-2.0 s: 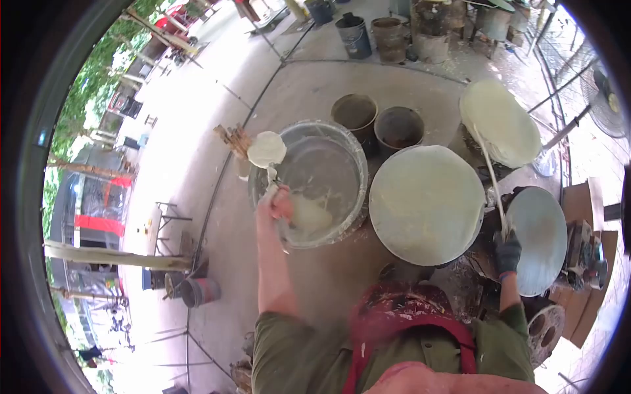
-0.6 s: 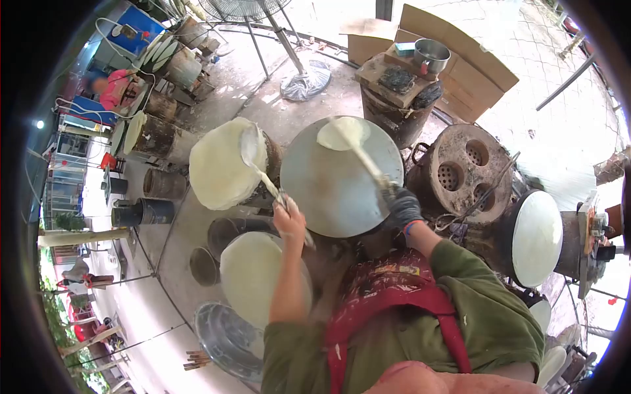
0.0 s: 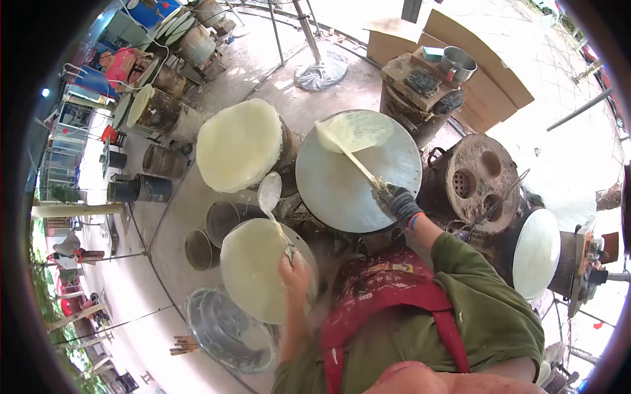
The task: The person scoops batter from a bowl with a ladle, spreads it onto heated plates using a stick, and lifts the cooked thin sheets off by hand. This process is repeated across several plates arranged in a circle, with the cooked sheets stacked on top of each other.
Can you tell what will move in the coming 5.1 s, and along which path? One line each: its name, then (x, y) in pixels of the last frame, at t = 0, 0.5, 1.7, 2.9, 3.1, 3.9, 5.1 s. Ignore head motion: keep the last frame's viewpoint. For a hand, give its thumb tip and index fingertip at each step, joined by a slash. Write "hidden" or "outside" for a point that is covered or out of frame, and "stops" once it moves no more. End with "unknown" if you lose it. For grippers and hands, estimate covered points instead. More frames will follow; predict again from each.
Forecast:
metal ladle: (279, 229) (288, 242) (308, 214) (272, 287) (281, 289) (318, 270) (355, 240)
long wooden spreading stick: (352, 159) (376, 135) (367, 140) (380, 196) (359, 208) (399, 187) (407, 180)
left hand: (294, 255)/(295, 252) (308, 266)/(310, 268) (318, 232)/(312, 234) (290, 312)/(291, 307) (304, 313)/(306, 308) (345, 296)/(342, 290) (372, 260)/(373, 265)
right hand: (383, 191)/(381, 190) (406, 161)/(402, 158) (406, 148)/(402, 144) (381, 233)/(376, 236) (381, 241)/(385, 238) (427, 213)/(427, 209) (436, 199)/(435, 205)

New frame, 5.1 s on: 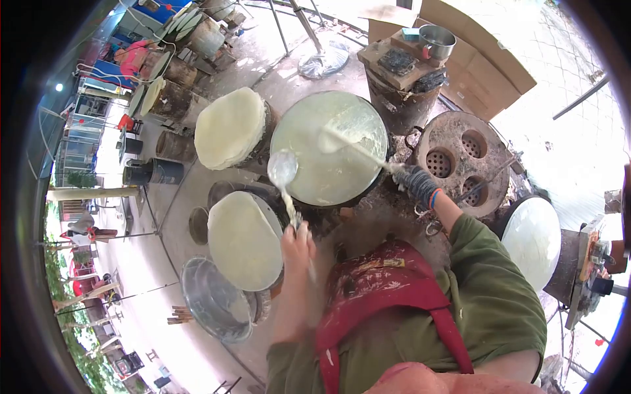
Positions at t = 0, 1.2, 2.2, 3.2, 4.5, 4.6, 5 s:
metal ladle: (289, 202) (263, 233) (199, 352) (201, 344) (227, 341) (233, 330) (233, 328)
long wooden spreading stick: (363, 153) (325, 210) (254, 250) (186, 283) (227, 363) (227, 357) (228, 349)
left hand: (304, 223)/(308, 228) (260, 253)/(269, 254) (204, 363)/(206, 360) (204, 354)/(207, 354) (228, 348)/(231, 350) (232, 336)/(233, 336) (233, 333)/(234, 334)
right hand: (394, 173)/(396, 179) (365, 229)/(364, 222) (290, 272)/(286, 272) (203, 307)/(206, 305) (237, 378)/(240, 379) (234, 366)/(235, 368) (230, 355)/(230, 357)

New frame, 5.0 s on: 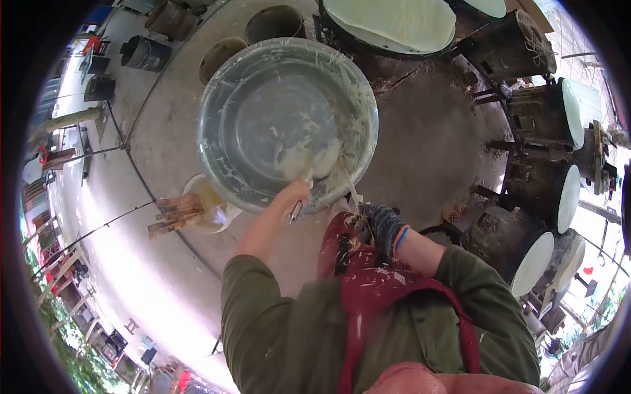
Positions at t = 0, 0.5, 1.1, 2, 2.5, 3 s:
metal ladle: (311, 177) (351, 219) (306, 208) (568, 216) (612, 227) (602, 198)
long wooden spreading stick: (352, 189) (389, 242) (505, 200) (534, 275) (542, 265) (528, 289)
left hand: (311, 188)/(310, 193) (354, 237)/(353, 228) (309, 202)/(332, 206) (565, 207)/(564, 222) (614, 218)/(613, 230) (602, 191)/(600, 198)
right hand: (360, 204)/(357, 211) (414, 278)/(411, 279) (480, 274)/(480, 257) (509, 294)/(510, 295) (525, 281)/(525, 282) (522, 283)/(519, 291)

